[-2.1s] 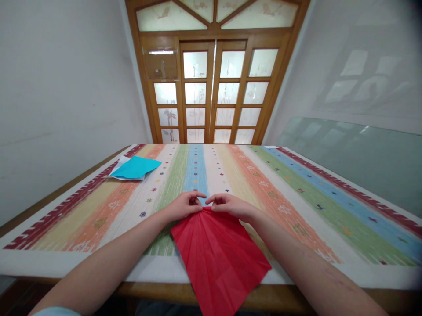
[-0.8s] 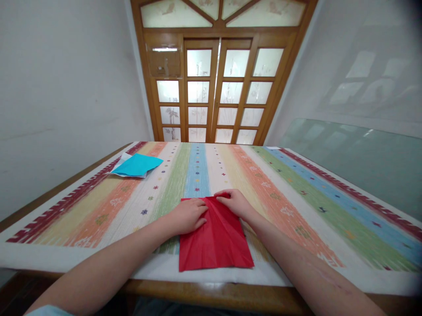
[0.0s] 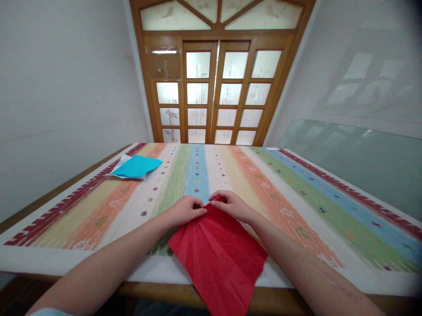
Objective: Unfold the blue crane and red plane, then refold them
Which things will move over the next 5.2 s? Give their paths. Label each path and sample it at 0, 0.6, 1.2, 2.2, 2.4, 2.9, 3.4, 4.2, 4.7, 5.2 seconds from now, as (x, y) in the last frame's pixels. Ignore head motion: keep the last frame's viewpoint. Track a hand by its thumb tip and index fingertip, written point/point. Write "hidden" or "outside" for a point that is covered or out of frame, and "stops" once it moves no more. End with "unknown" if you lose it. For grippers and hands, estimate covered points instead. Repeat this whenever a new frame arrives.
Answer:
red origami paper: (218, 252) (201, 179) (211, 192) (210, 226) (210, 226) (212, 236) (212, 235) (213, 237) (211, 236) (208, 238)
left hand: (207, 211)/(204, 216) (183, 182)/(179, 179) (174, 176)/(176, 175) (206, 228)/(213, 213) (206, 232)/(213, 215) (209, 234)/(216, 223) (209, 238)/(218, 222) (212, 235)/(220, 217) (208, 221)/(209, 205) (203, 212)/(204, 202)
right hand: (212, 203)/(210, 203) (237, 176)/(229, 178) (225, 187)/(222, 185) (220, 201)/(222, 194) (220, 201)/(222, 196) (224, 208)/(231, 214) (222, 204)/(226, 204) (221, 205)/(223, 205) (223, 210)/(215, 206) (219, 215)/(208, 211)

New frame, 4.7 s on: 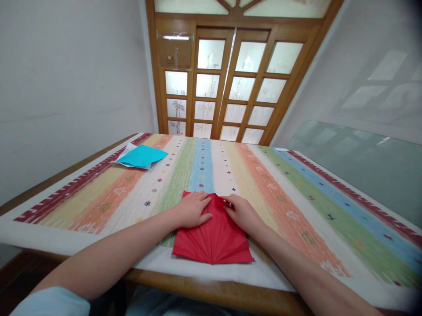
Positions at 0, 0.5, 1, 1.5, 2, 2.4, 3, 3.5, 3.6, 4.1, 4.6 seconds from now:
left hand: (212, 216)/(213, 201) (207, 207)/(208, 197) (207, 207)/(208, 197) (207, 207)/(208, 195) (207, 206)/(210, 198) (205, 203)/(205, 189) (206, 204)/(212, 203) (205, 203)/(214, 203) (205, 203)/(213, 203) (205, 205)/(214, 202) (205, 203)/(211, 201)
right hand: (228, 207)/(219, 202) (223, 212)/(212, 206) (217, 216)/(207, 209) (215, 217)/(206, 210) (215, 217)/(206, 209) (215, 217)/(207, 211) (214, 222)/(209, 214) (232, 227)/(236, 234) (236, 228)/(242, 236) (237, 208)/(235, 211) (218, 226)/(211, 226)

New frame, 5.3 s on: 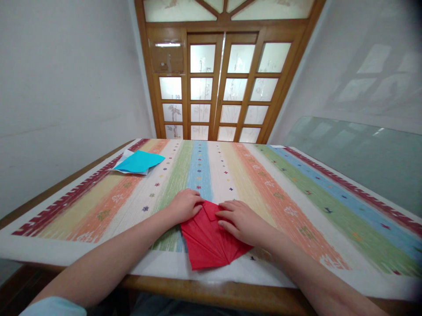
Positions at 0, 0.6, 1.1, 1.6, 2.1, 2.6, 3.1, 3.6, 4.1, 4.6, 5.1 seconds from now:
red origami paper: (211, 236) (220, 212) (221, 205) (227, 203) (230, 201) (228, 202) (228, 203) (228, 202) (226, 200) stops
left hand: (201, 206)/(205, 204) (200, 207)/(198, 207) (202, 208)/(203, 211) (202, 219)/(217, 213) (207, 223)/(217, 211) (211, 233)/(221, 223) (215, 229)/(218, 224) (214, 223)/(214, 224) (213, 221)/(220, 208) (210, 218)/(220, 220) (209, 221)/(220, 223)
right hand: (220, 223)/(216, 219) (224, 281)/(196, 239) (227, 228)/(215, 229) unknown

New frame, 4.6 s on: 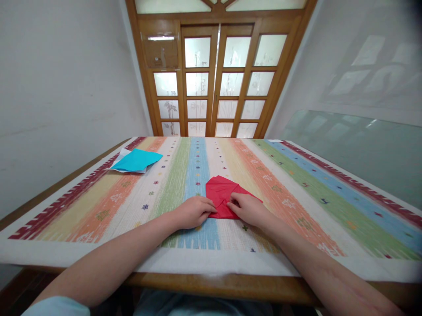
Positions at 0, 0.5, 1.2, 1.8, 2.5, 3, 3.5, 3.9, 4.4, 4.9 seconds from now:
left hand: (210, 214)/(220, 215) (209, 217)/(221, 218) (215, 225)/(223, 223) (219, 233)/(225, 221) unknown

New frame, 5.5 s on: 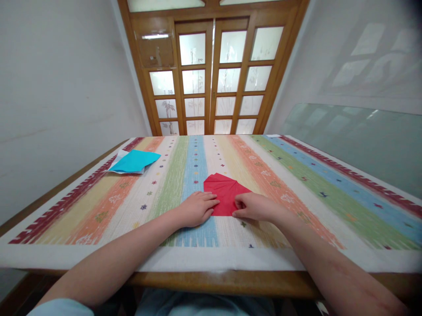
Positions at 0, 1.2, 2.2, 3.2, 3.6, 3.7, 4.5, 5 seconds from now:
red origami paper: (226, 193) (228, 194) (236, 209) (241, 226) (239, 229) (239, 229) (235, 235) (237, 235)
left hand: (215, 210)/(222, 203) (216, 217)/(223, 207) (210, 212)/(217, 215) (215, 222)/(220, 212) (215, 220)/(217, 209) (216, 223)/(218, 210) (213, 230)/(224, 215) (214, 223)/(218, 206)
right hand: (238, 214)/(242, 213) (247, 198)/(248, 198) (252, 208)/(248, 207) (230, 199)/(225, 190) (230, 199)/(227, 189) (230, 199)/(227, 189) (233, 204)/(238, 205) (241, 204)/(247, 207)

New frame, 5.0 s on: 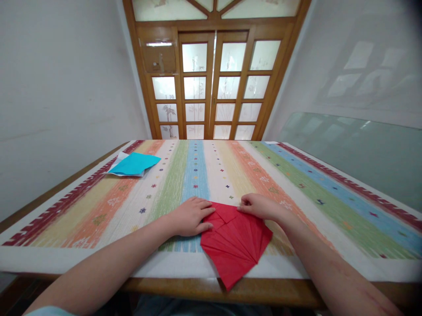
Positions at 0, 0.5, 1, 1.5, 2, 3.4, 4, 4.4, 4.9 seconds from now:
red origami paper: (235, 241) (237, 239) (234, 236) (227, 238) (225, 237) (228, 232) (233, 243) stops
left hand: (213, 228)/(217, 211) (212, 224)/(215, 207) (212, 219)/(213, 206) (204, 207)/(205, 202) (204, 208)/(204, 208) (203, 206)/(203, 208) (206, 210)/(205, 211) stops
right hand: (240, 209)/(245, 213) (240, 208)/(247, 211) (239, 205)/(245, 207) (232, 203)/(232, 204) (230, 207)/(232, 204) (237, 195)/(234, 189) (225, 210)/(227, 210) (233, 208)/(234, 210) (240, 207)/(239, 207)

